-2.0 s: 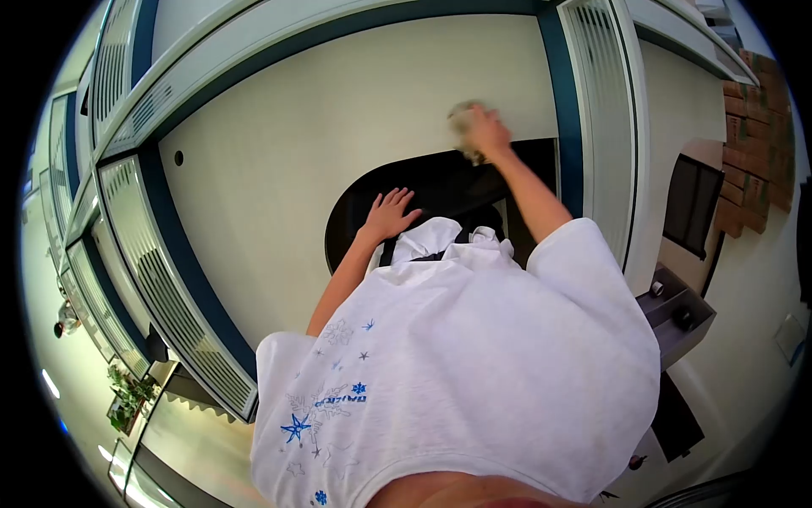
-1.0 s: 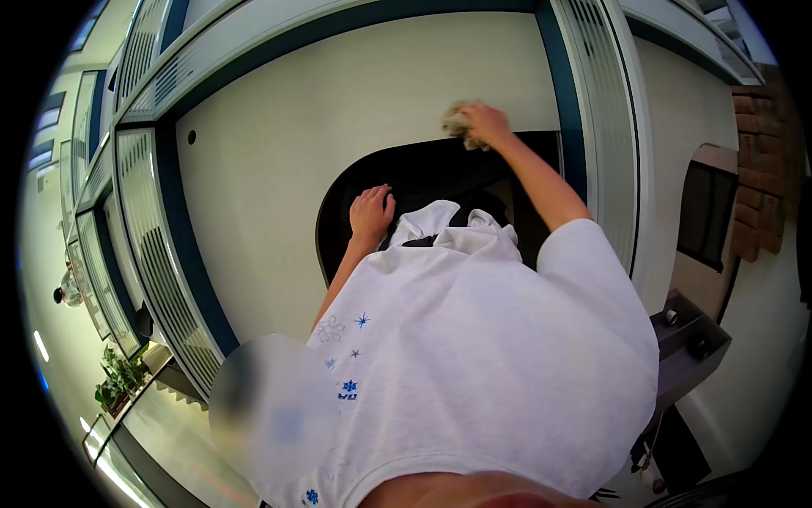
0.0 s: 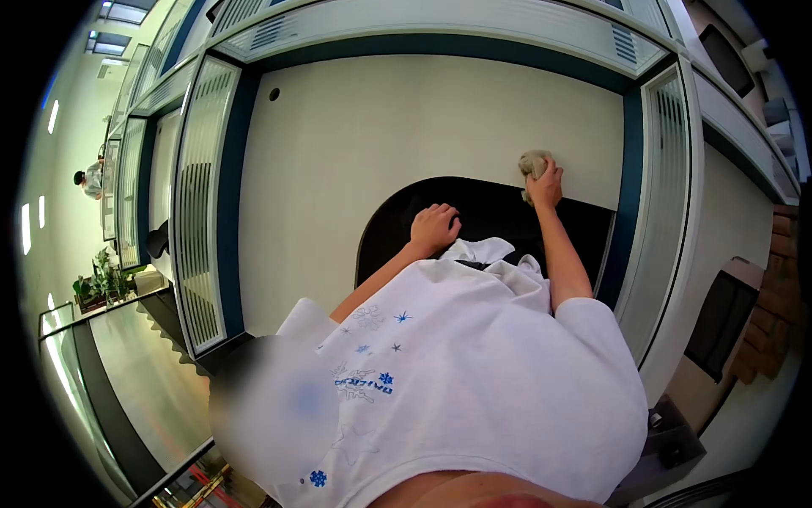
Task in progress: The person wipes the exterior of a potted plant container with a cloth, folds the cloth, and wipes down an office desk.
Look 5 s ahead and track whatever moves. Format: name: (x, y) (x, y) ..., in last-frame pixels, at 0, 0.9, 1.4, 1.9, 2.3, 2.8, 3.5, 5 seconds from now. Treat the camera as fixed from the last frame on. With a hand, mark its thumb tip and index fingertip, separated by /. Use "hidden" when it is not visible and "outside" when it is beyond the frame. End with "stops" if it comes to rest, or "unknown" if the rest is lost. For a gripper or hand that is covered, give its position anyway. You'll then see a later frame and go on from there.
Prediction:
beige cleaning cloth: (534, 171) (544, 154) (445, 170) (564, 157) (459, 158) (514, 152) (473, 164) (474, 165)
right hand: (530, 174)/(546, 157) (540, 145)/(557, 125) (458, 183)/(444, 145) (553, 156)/(584, 141) (463, 182)/(461, 148) (503, 169)/(524, 144) (492, 167)/(502, 159) (541, 156)/(565, 143)

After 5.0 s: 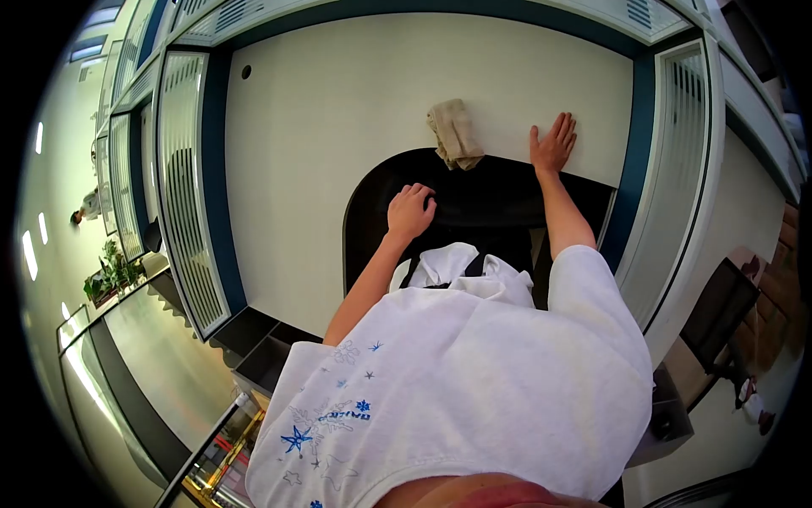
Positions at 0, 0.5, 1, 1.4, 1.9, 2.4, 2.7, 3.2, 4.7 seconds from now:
beige cleaning cloth: (455, 135) (455, 135) (454, 120) (406, 84) (513, 127) (452, 55) (478, 72) (512, 85) (561, 117)
left hand: (430, 199)/(430, 195) (432, 186)/(427, 171) (472, 123)/(443, 102) (415, 73)/(390, 60) (530, 138)/(527, 107) (463, 52)/(449, 31) (493, 74)/(475, 52) (523, 98)/(524, 70) (577, 146)/(586, 118)
right hand: (534, 124)/(562, 110) (593, 82)/(606, 67) (590, 85)/(606, 68) (590, 86)/(607, 69) (588, 85)/(604, 68) (590, 87)/(607, 71) stops

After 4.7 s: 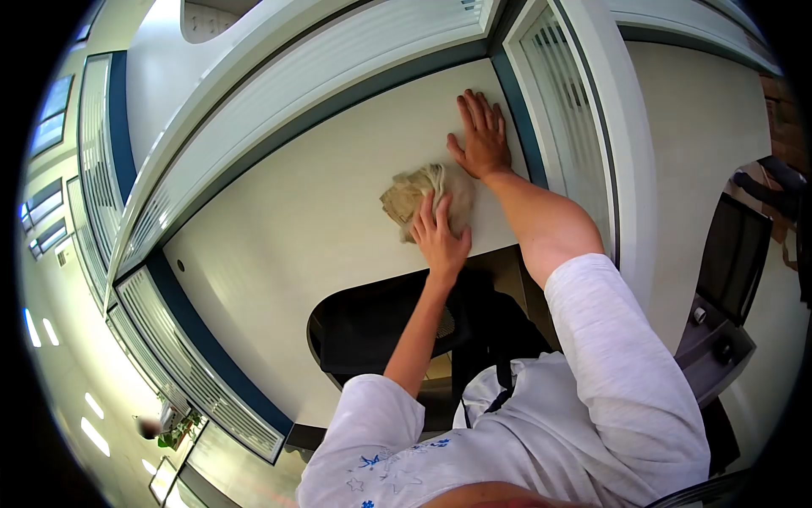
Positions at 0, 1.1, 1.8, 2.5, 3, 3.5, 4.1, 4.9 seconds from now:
beige cleaning cloth: (426, 201) (422, 235) (430, 198) (464, 224) (457, 216) (456, 233) (404, 198) (422, 211)
left hand: (458, 229)/(448, 196) (430, 248)/(399, 217) (432, 204)/(393, 190) (468, 215)/(450, 211) (469, 236)/(443, 231) (463, 247)/(463, 231) (424, 253)/(434, 226) (410, 173)/(387, 176)

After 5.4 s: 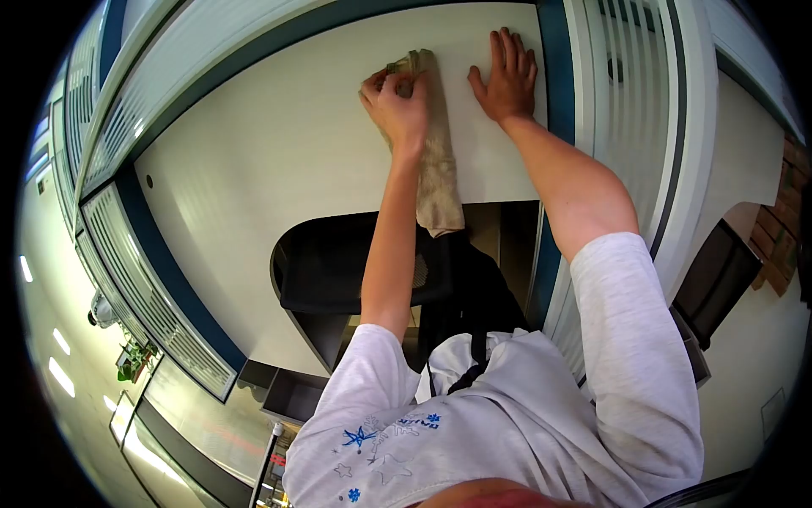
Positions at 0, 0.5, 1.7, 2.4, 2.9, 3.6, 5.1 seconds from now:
beige cleaning cloth: (431, 142) (425, 140) (417, 141) (415, 145) stops
left hand: (422, 75)/(404, 79) (395, 80)/(379, 82) (425, 166)/(411, 177) (416, 197)/(412, 215) (423, 200)/(411, 213) (430, 208)/(423, 211) (443, 210)/(442, 195)

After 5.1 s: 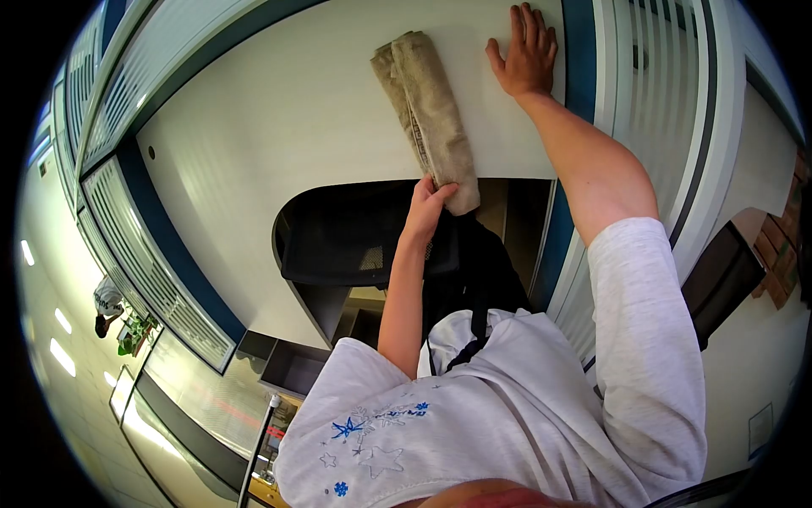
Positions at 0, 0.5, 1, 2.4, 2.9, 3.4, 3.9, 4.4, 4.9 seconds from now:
left hand: (455, 183)/(455, 167) (452, 179)/(449, 163) (447, 184)/(420, 198) (414, 90)/(403, 97) (403, 101)/(392, 102) (436, 141)/(416, 145) (435, 159)/(425, 169) (450, 182)/(445, 184) (422, 185)/(436, 182)

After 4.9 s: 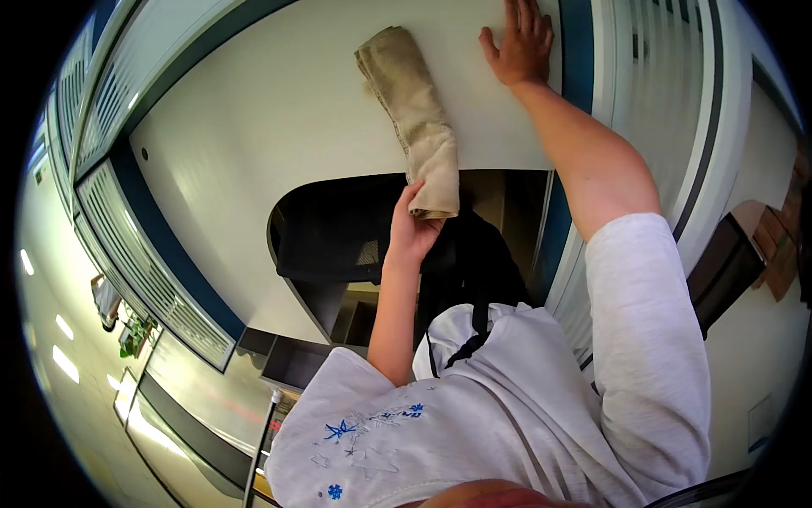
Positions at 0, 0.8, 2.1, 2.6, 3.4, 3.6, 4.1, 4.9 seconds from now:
beige cleaning cloth: (414, 119) (401, 73) (418, 135) (326, 71) (396, 156) (396, 164) (361, 173) (364, 131)
left hand: (416, 180)/(430, 176) (371, 76)/(379, 75) (444, 126)/(432, 98) (336, 42)/(299, 35) (411, 165)/(360, 142) (371, 182)/(358, 183) (368, 181)/(339, 183) (393, 137)/(368, 117)

